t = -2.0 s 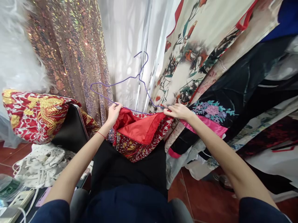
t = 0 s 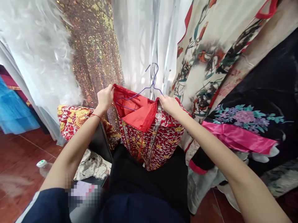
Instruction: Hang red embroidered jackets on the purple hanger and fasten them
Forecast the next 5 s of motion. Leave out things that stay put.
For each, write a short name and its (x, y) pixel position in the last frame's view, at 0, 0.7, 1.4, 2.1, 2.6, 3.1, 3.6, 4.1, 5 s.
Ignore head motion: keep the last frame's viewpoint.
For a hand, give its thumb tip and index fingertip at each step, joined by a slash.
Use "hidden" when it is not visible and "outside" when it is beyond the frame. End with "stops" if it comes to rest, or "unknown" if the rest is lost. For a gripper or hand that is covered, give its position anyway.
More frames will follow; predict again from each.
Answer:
red embroidered garment with drawstring: (148, 130) (153, 132) (153, 133) (151, 131) (152, 132) (151, 133) (151, 132) (157, 128) (159, 128)
purple wire hanger: (149, 96) (150, 91) (145, 92) stops
left hand: (115, 89)/(113, 90) (127, 101)/(130, 99) (128, 102)/(129, 104) (127, 102)/(130, 105) (128, 102)/(130, 107) (127, 102)/(130, 107) (128, 102)/(130, 107) (134, 108)/(131, 107) (125, 123)/(123, 119)
right hand: (161, 99)/(161, 99) (159, 106)/(164, 96) (156, 113)/(151, 104) (138, 102)/(136, 99) (136, 101)/(132, 102) (132, 104)/(130, 104) (139, 92)/(139, 89) (136, 134)/(136, 136) (131, 132)/(132, 136)

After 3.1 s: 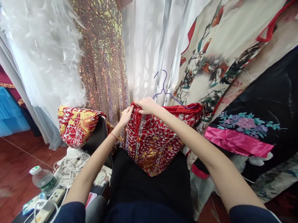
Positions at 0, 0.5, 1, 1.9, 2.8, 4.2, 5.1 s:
red embroidered garment with drawstring: (157, 138) (157, 136) (162, 132) (163, 132) (164, 134) (154, 131) (154, 134)
left hand: (134, 105)/(135, 111) (134, 106)/(136, 111) (140, 112)/(137, 111) (129, 126)/(127, 122) (137, 142)/(138, 143) (129, 99)/(127, 105) (135, 112)/(137, 108)
right hand: (139, 108)/(137, 107) (147, 97)/(147, 93) (141, 138)/(140, 140) (136, 136)/(137, 140) (134, 129)/(132, 133) (185, 102)/(184, 103) (164, 115)/(161, 107)

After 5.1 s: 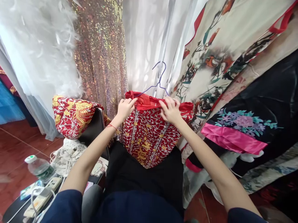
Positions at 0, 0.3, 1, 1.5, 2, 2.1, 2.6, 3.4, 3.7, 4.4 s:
left hand: (133, 105)/(136, 102) (136, 96)/(138, 96) (131, 101)/(134, 95) (127, 115)/(128, 114) (130, 120)/(132, 120) (130, 120)/(132, 121) (135, 123)/(135, 124) (137, 126)/(138, 128) (135, 119)/(138, 123) (137, 121)/(140, 124)
right hand: (162, 110)/(159, 102) (151, 115)/(149, 114) (135, 110)/(133, 111) (134, 107)/(134, 108) (129, 114)/(129, 116) (130, 111)/(129, 113) (135, 103)/(134, 105) (135, 113)/(135, 116) (138, 139)/(133, 139) (140, 129)/(140, 128)

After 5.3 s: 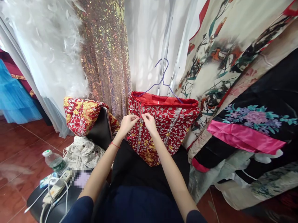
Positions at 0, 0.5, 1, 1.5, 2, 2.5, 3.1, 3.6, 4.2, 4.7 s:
left hand: (139, 118)/(139, 120) (139, 113)/(137, 111) (137, 117)/(137, 113) (139, 117)/(137, 110) (129, 120)/(127, 120) (141, 114)/(137, 119) (142, 113)/(139, 116) (130, 104)/(130, 106) (141, 100)/(139, 101) (138, 98)/(138, 99)
right hand: (142, 114)/(142, 118) (140, 117)/(141, 120) (140, 117)/(140, 114) (140, 118)/(138, 116) (143, 116)/(141, 117) (141, 115)/(141, 115) (145, 112)/(146, 115) (155, 100)/(154, 102) (144, 101)/(142, 104) (148, 97)/(145, 99)

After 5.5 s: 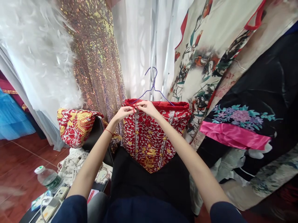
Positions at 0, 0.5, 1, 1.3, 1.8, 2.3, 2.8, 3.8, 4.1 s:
red embroidered garment with drawstring: (154, 133) (153, 134) (154, 134) (154, 134) (152, 132) (151, 131) (151, 134) (140, 134) (139, 135)
left hand: (136, 111)/(135, 112) (134, 108)/(133, 110) (124, 105)/(125, 106) (123, 103)/(125, 104) (127, 104)/(129, 102) (122, 100)/(123, 98) (124, 108)/(124, 105) (89, 144)/(67, 127) (86, 150)/(70, 137)
right hand: (136, 106)/(134, 107) (136, 108)/(135, 108) (146, 106)/(144, 105) (147, 107)/(145, 107) (171, 108)/(170, 106) (181, 100)/(179, 100) (182, 105)/(180, 108) (110, 116)/(108, 110) (83, 139)/(78, 136)

